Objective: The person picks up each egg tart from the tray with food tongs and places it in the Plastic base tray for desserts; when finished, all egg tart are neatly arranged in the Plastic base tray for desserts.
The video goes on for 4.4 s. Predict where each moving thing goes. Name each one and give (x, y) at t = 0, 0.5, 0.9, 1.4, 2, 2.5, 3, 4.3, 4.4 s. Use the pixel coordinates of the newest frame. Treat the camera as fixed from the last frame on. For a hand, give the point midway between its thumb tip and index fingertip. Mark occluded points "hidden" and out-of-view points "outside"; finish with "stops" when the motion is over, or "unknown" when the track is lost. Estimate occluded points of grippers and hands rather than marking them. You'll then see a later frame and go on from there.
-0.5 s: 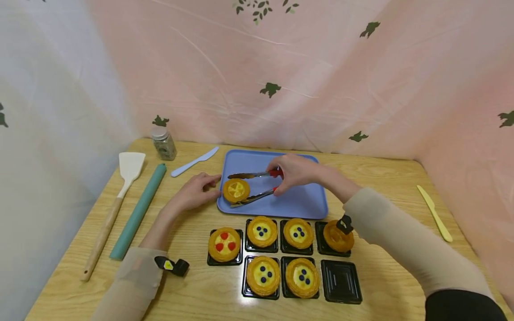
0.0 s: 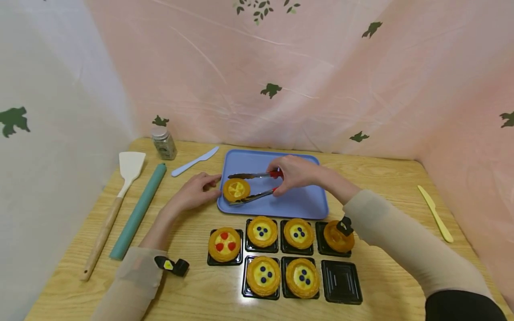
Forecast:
metal food tongs with red handle: (267, 184) (268, 183) (270, 185) (271, 186) (323, 188) (386, 231) (393, 262) (391, 272) (390, 272)
egg tart with yellow fruit pieces: (236, 190) (237, 190) (237, 192) (238, 192) (285, 193) (338, 235) (348, 270) (346, 281) (346, 281)
right hand: (271, 185) (274, 185) (275, 187) (276, 188) (330, 195) (392, 237) (402, 264) (396, 273) (395, 273)

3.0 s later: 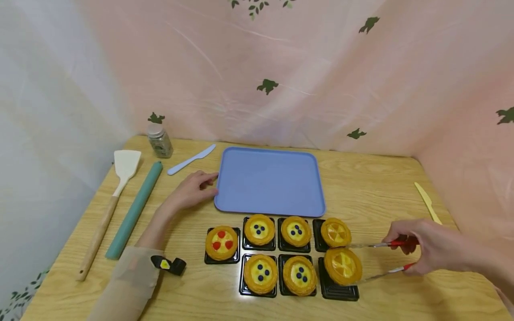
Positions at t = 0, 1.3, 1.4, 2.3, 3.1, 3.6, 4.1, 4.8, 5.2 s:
metal food tongs with red handle: (387, 259) (384, 268) (384, 268) (384, 268) (386, 266) (387, 264) (376, 222) (358, 180) (354, 186)
egg tart with yellow fruit pieces: (343, 266) (341, 276) stops
right hand: (395, 260) (389, 269) (388, 268) (389, 268) (393, 268) (394, 265) (379, 228) (360, 186) (356, 192)

